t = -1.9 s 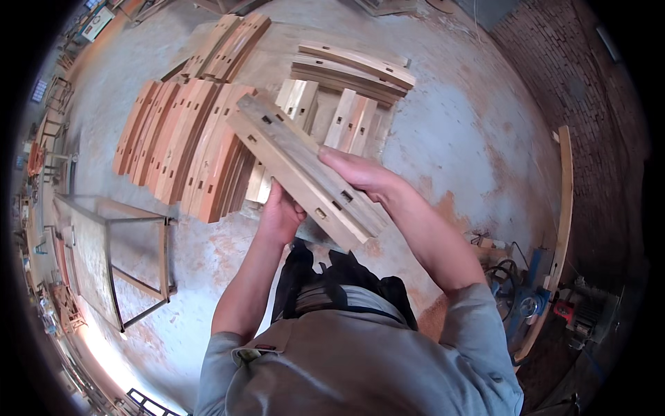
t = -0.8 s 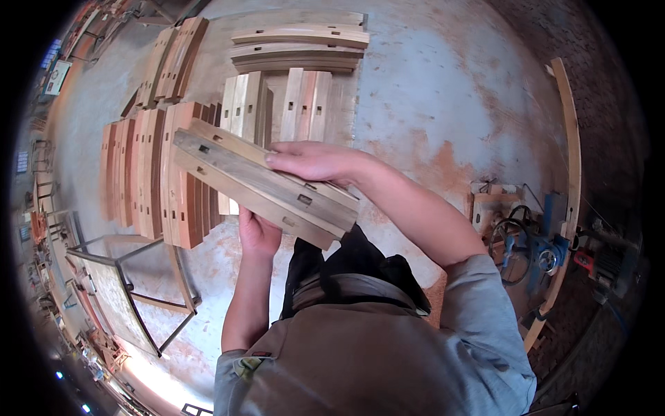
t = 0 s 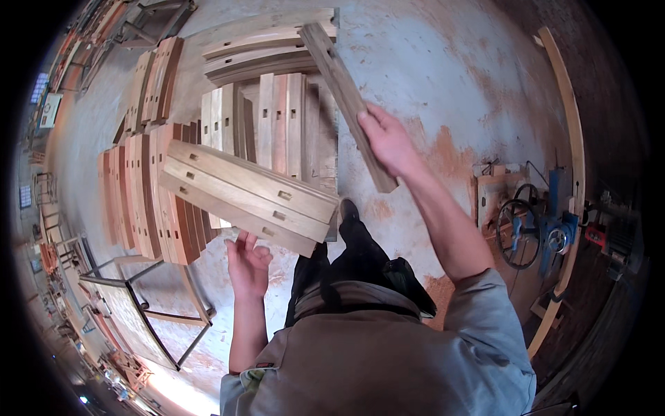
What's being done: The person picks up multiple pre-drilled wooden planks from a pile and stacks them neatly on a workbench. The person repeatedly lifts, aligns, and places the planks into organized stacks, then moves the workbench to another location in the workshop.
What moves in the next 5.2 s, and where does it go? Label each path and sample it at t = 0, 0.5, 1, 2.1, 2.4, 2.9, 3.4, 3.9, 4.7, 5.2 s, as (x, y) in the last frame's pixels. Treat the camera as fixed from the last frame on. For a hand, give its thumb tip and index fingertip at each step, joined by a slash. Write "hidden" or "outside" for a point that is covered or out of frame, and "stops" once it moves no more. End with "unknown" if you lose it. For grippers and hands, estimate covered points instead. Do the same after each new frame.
gray mortised wooden plank: (351, 106) (331, 138) (329, 131) (306, 121) (309, 121) (351, 126) (280, 159) (248, 194) (245, 193) (241, 203)
left hand: (227, 242)/(246, 231) (246, 245)/(262, 237) (261, 244)/(270, 240) (263, 245)/(271, 244) (264, 245)/(271, 244) (256, 258)/(265, 258) (252, 276)/(260, 270) (260, 286)/(268, 281) (262, 280)/(270, 270) (262, 278)/(269, 270)
right hand: (356, 118)/(352, 108) (338, 150)/(342, 143) (338, 148)/(340, 141) (312, 153)/(317, 145) (316, 151)/(321, 143) (361, 136)/(354, 132) (285, 190)/(278, 175) (255, 234)/(252, 199) (251, 230)/(253, 201) (246, 234)/(251, 212)

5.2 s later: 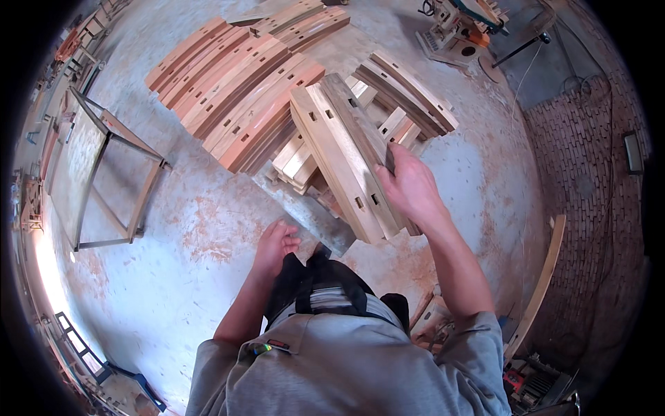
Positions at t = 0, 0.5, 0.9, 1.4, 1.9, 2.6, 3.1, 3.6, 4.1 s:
left hand: (282, 222)/(287, 222) (315, 203)/(309, 192) (325, 181)/(321, 169) (333, 163)/(338, 162) (333, 152)/(340, 153) (335, 152)/(341, 155) (324, 150)/(335, 152) (340, 157)/(339, 157) (334, 151)/(341, 149)
right hand: (383, 165)/(395, 157) (375, 170)/(389, 153) (402, 140)/(391, 146) (397, 147)/(372, 149) (428, 144)/(398, 142) (434, 173)/(416, 169) (419, 180)/(404, 175) (408, 148)/(389, 142) (386, 133)/(369, 130)

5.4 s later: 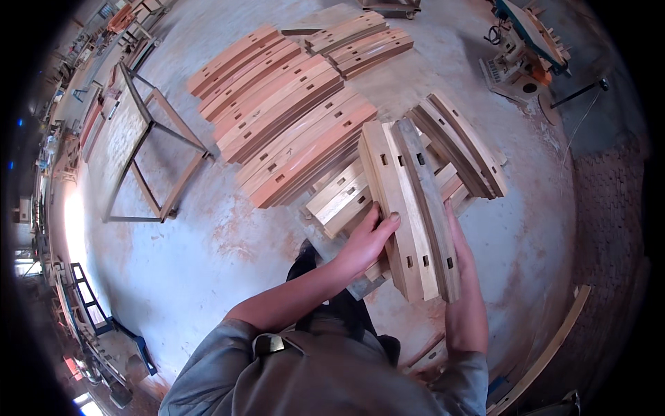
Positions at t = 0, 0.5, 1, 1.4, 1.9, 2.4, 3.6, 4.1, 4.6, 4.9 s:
stack of reddish planks, three wide: (308, 146) (308, 146) (308, 146) (298, 145) (302, 144) (300, 147) (286, 172) (276, 176) (257, 201) (245, 211)
left hand: (396, 215)/(382, 202) (296, 236)/(308, 236) (229, 173)/(245, 173) (239, 158)/(254, 161) (253, 150)/(269, 160) (252, 149)/(269, 159) (247, 157)/(260, 167) (248, 170)/(263, 184) (233, 192)/(249, 204) (224, 203)/(241, 212)
right hand: (446, 197)/(422, 201) (529, 252)/(504, 218) (272, 247)/(271, 232) (275, 185)/(275, 182) (284, 171)/(278, 168) (281, 166)/(276, 161) (271, 193)/(266, 187) (259, 190)/(251, 185) (246, 211)/(238, 204) (232, 220)/(227, 212)

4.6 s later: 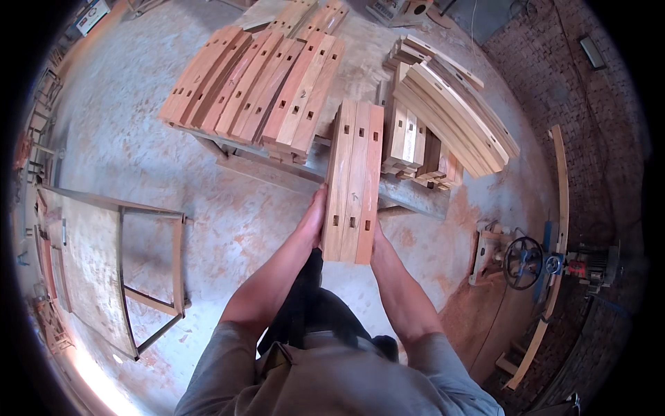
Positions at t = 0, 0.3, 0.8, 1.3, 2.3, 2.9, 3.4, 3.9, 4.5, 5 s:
stack of reddish planks, three wide: (353, 181) (350, 197) (343, 271) (242, 309) (89, 307) (84, 310) (79, 308) (81, 299) stops
left hand: (323, 189)/(335, 195) (322, 205)/(337, 206) (312, 282)/(324, 277) (210, 339)/(218, 322) (84, 327)/(87, 318) (80, 330)/(84, 322) (80, 338)/(85, 332) (73, 341)/(77, 337) (51, 276)/(54, 266) (194, 112)/(206, 115)
right hand: (365, 190)/(342, 193) (355, 210)/(334, 211) (351, 285)/(334, 281) (230, 341)/(222, 336) (83, 309)/(88, 315) (80, 309)/(91, 313) (80, 310)/(88, 316) (75, 300)/(84, 302) (218, 164)/(223, 165) (247, 128)/(259, 128)

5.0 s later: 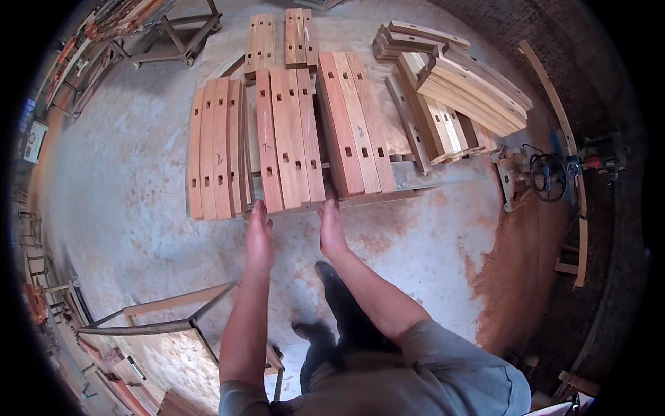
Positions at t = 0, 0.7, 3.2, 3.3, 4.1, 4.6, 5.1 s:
stack of reddish planks, four wide: (289, 137) (291, 140) (253, 379) (249, 383) (228, 400) stops
left hand: (252, 207)/(259, 201) (257, 184)/(270, 177) outside/(242, 406) outside/(239, 409) outside outside outside
right hand: (328, 200)/(328, 190) (322, 187)/(316, 178) (266, 409)/(260, 404) (260, 412)/(254, 408) (232, 415)/(235, 409) outside outside

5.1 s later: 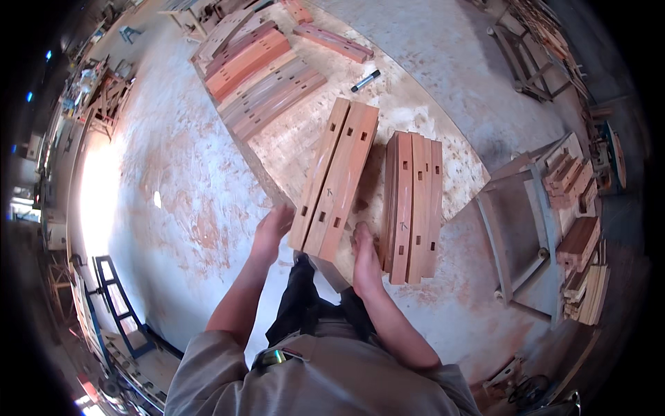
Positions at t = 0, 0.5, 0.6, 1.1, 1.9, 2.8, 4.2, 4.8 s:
stack of reddish planks, three wide: (335, 179) (338, 170) (322, 161) (286, 108) (293, 107) stops
stack of reddish planks, four wide: (412, 206) (412, 206) (412, 206) (412, 206) (404, 201) (346, 145) (342, 149) (342, 149)
left hand: (277, 209)/(289, 208) (303, 154)/(322, 167) (292, 144)/(310, 156) (264, 104)/(280, 114) (393, 193)/(390, 191) (327, 121)/(339, 133) (537, 259)/(527, 262) (579, 229)/(570, 229)
right hand: (374, 232)/(364, 223) (347, 165)/(327, 167) (330, 150)/(312, 152) (305, 113)/(304, 119) (441, 202)/(426, 206) (371, 156)/(369, 164) (525, 331)/(517, 325) (577, 270)/(569, 265)

